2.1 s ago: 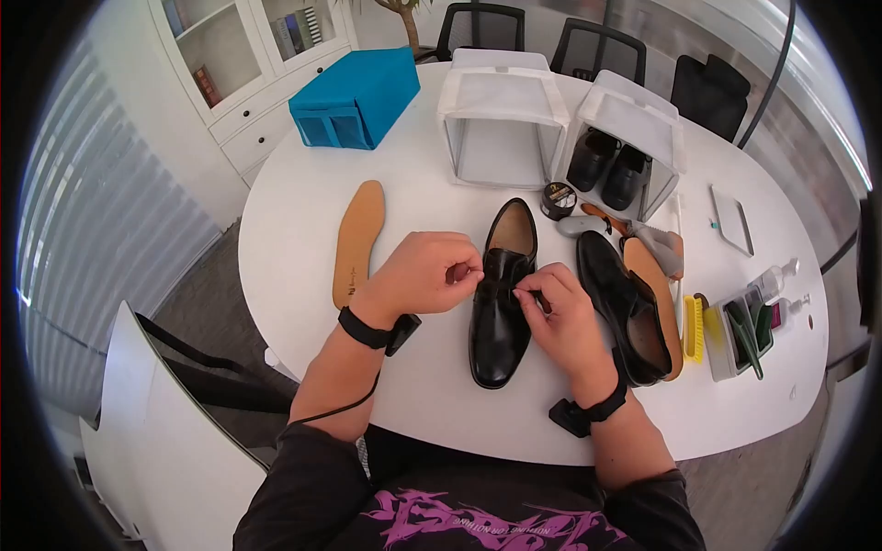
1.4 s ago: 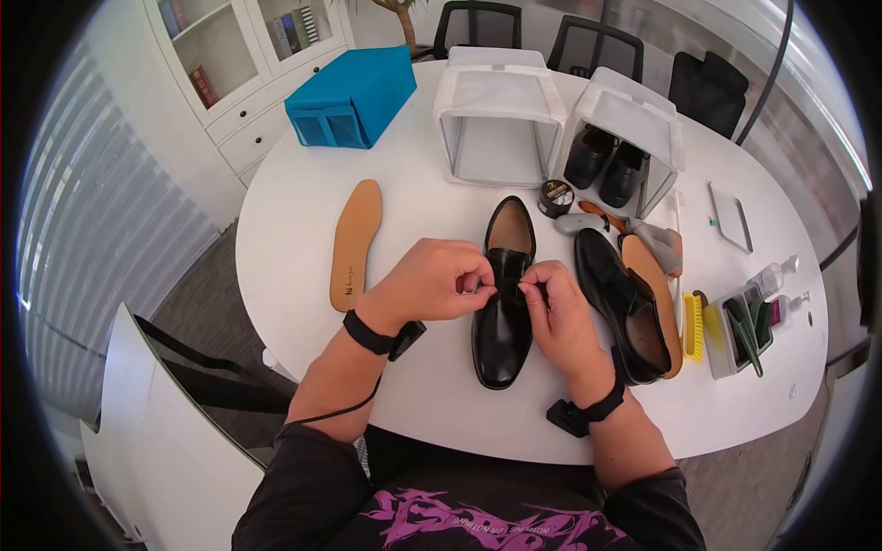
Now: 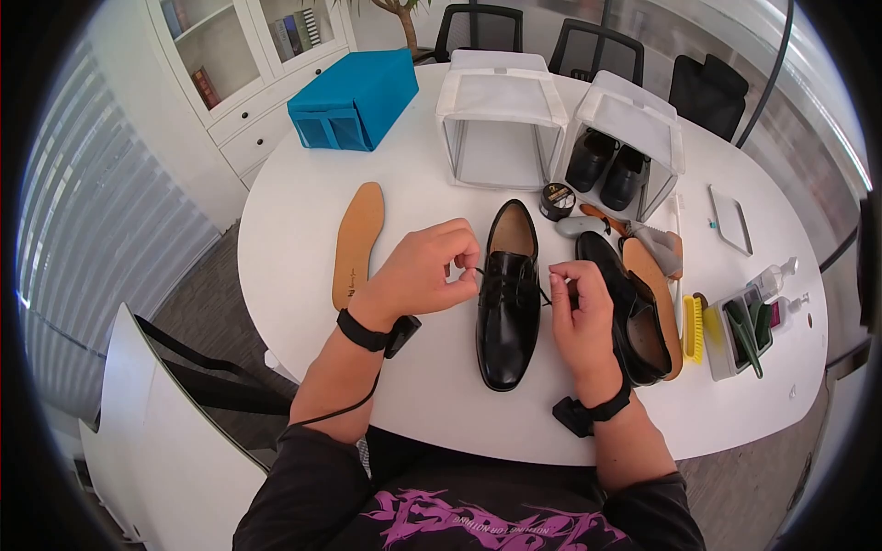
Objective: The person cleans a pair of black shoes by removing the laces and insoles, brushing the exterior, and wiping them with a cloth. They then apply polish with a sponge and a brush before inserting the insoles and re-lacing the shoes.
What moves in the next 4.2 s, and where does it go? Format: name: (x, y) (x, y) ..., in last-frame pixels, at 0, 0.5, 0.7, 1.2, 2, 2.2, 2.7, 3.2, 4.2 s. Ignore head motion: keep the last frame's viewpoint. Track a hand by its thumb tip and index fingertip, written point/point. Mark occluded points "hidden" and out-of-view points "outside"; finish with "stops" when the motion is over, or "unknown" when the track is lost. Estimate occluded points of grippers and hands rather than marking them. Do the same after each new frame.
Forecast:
black leather lace-up shoe: (509, 299) (509, 299) (509, 299) (509, 299) (517, 300) (525, 305) (539, 317) stops
black shoelace: (510, 284) (511, 283) (510, 285) (514, 282) (522, 281) (525, 289) (528, 297) stops
left hand: (471, 279)/(463, 270) (460, 267)/(454, 258) (459, 264)/(452, 256) (457, 267)/(451, 260) (494, 284)/(507, 269) (501, 289)/(506, 274) (516, 303)/(522, 287) stops
right hand: (552, 279)/(554, 272) (553, 284)/(561, 269) (540, 303)/(551, 282) (583, 287)/(589, 277) (555, 290)/(556, 275) (552, 290)/(553, 273) (544, 298)/(541, 286) stops

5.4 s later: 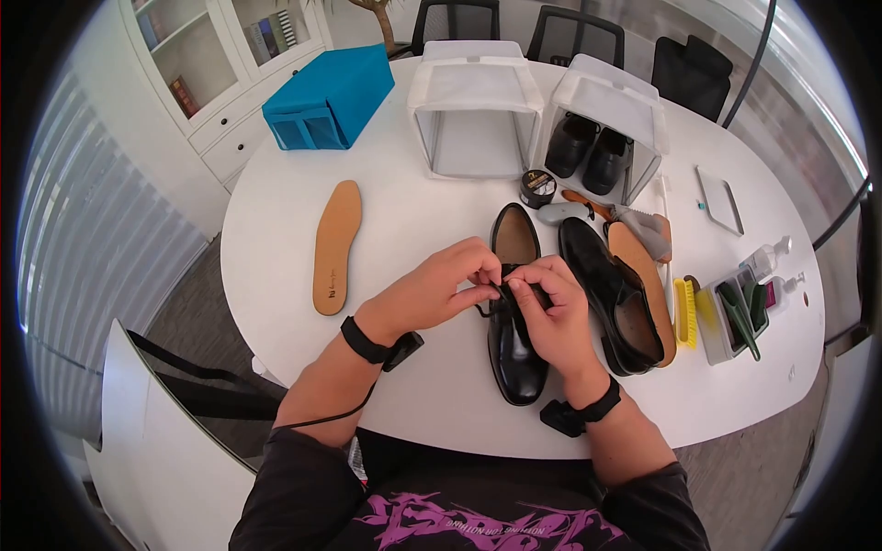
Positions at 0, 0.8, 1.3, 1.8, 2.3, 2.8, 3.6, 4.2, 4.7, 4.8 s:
black shoelace: (500, 291) (499, 287) (477, 274) (469, 282) (472, 298) (469, 279) (454, 283) (467, 289) (471, 257) (475, 254)
left hand: (489, 294)/(492, 283) (486, 285)/(485, 277) (350, 180)/(356, 184) (430, 233)/(415, 235) (466, 325)/(470, 298) (452, 285)/(464, 268) (444, 254)/(440, 238) (470, 283)/(468, 272) (404, 225)/(411, 171) (413, 227)/(423, 163)
right hand: (514, 283)/(511, 277) (519, 294)/(518, 267) (544, 293)/(532, 265) (534, 286)/(528, 275) (528, 279)/(534, 276) (528, 279)/(534, 278) stops

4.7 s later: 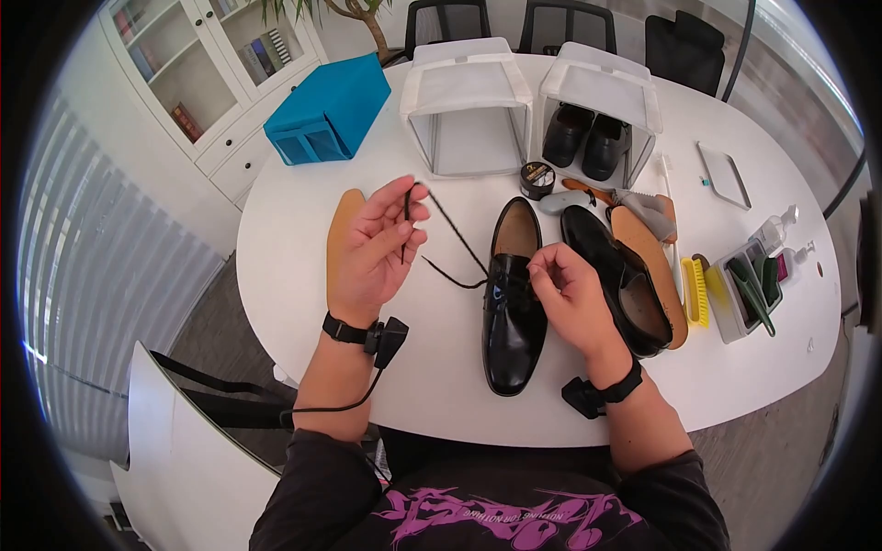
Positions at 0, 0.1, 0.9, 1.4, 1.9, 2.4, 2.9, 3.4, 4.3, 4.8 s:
black shoelace: (469, 252) (471, 250) (481, 264) (498, 265) (503, 267) (503, 266) (510, 272) (509, 272) (488, 266) (484, 267)
left hand: (402, 228)/(404, 176) (410, 229)/(414, 167) (467, 235)/(476, 208) (493, 266)/(487, 240) (500, 271)/(492, 243) (498, 267)/(496, 241) (501, 281)/(511, 249) (501, 284)/(507, 253) (469, 276)/(472, 219) (445, 236)/(461, 222)

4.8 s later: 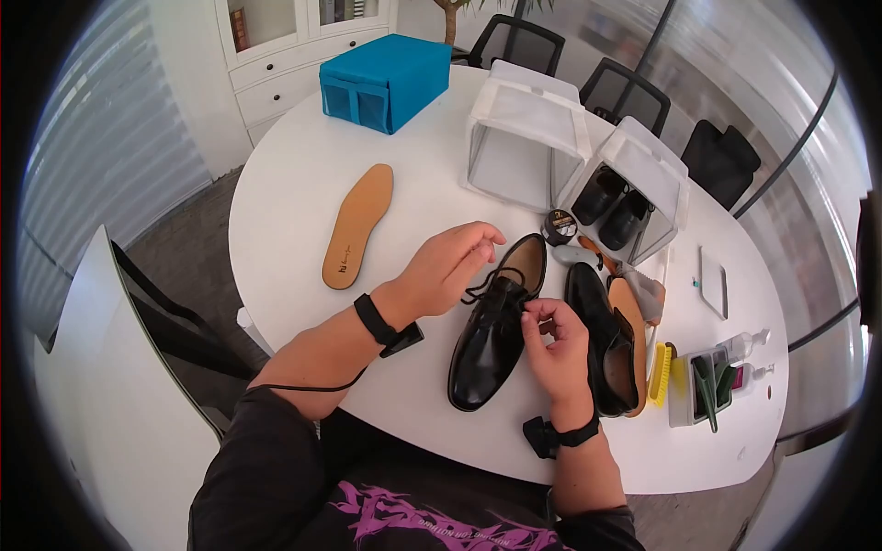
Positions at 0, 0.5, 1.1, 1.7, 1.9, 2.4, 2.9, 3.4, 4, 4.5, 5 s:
black leather lace-up shoe: (496, 324) (495, 325) (495, 326) (497, 323) (497, 323) (497, 323) (497, 323) (497, 323) (497, 311) (496, 212) (532, 256)
black shoelace: (499, 289) (496, 297) (499, 305) (499, 306) (504, 305) (507, 307) (512, 306) (517, 306) (538, 256) stops
left hand: (482, 248)/(499, 241) (492, 261)/(510, 253) (495, 259)/(507, 252) (470, 253)/(482, 252) (463, 289)/(469, 291) (461, 294)/(457, 292) (458, 281)/(447, 279) (469, 267)/(475, 259) (497, 304)/(494, 281) (467, 213)/(457, 209) (532, 338)/(539, 242)
right hand: (527, 313)/(529, 309) (525, 316)/(531, 319) (531, 335)/(535, 342) (542, 340)/(547, 340) (533, 328)/(539, 321) (538, 331)/(538, 341) (543, 350)/(546, 362) (534, 325)/(554, 299) (517, 320)/(553, 282) (526, 319)/(563, 284) (491, 345)/(548, 270)

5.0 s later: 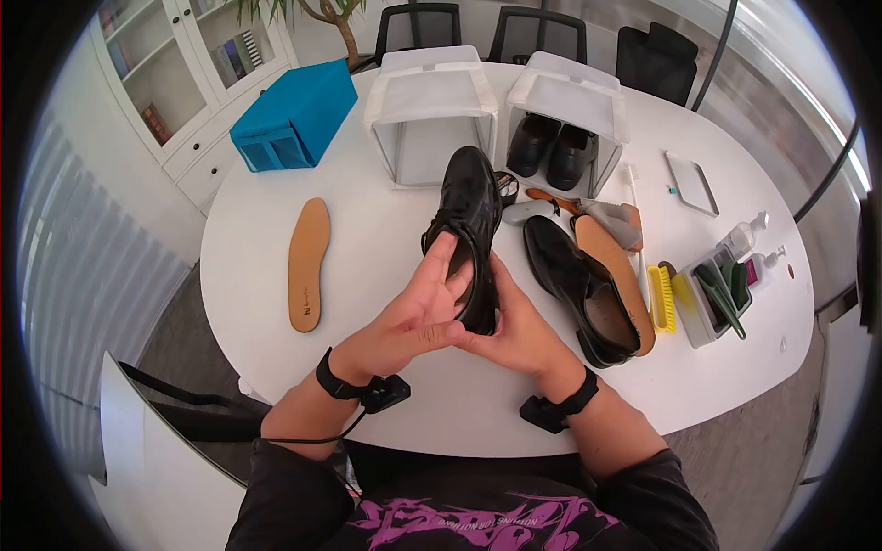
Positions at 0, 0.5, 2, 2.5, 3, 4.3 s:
black leather lace-up shoe: (466, 234) (447, 252) (444, 276) stops
grey cloth: (616, 222) (616, 222) (616, 222) (614, 218) (609, 221) (658, 211)
left hand: (465, 328)/(452, 222) (441, 274)/(418, 202) (427, 279)/(432, 246) stops
right hand: (448, 339)/(487, 242) (477, 305)/(476, 275) (591, 195)/(596, 195) (624, 230)/(637, 220) (619, 227)/(639, 230) (651, 183)/(673, 171)

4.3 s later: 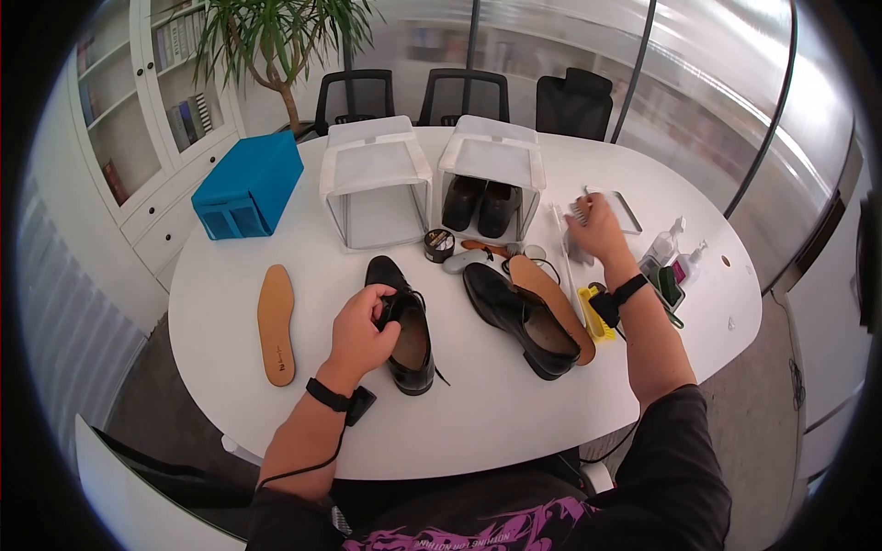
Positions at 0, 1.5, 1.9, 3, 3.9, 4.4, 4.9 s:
black leather lace-up shoe: (401, 322) (399, 322) (399, 323) (400, 332) (391, 306) (393, 263) (406, 294)
wooden shoe brush: hidden (535, 252) (531, 226) (453, 293) (494, 275) (498, 265) (445, 307)
left hand: (390, 324)/(389, 295) (388, 324)/(388, 298) (395, 329)/(391, 290) (386, 328)/(391, 316) (402, 315)/(392, 308) (405, 288)/(408, 285) (432, 328)/(434, 336)
right hand: (568, 218)/(587, 204) (535, 245)/(545, 230) (529, 244)/(537, 208) (444, 303)/(456, 286) (477, 282)/(492, 262) (478, 278)/(495, 252) (440, 322)/(445, 292)

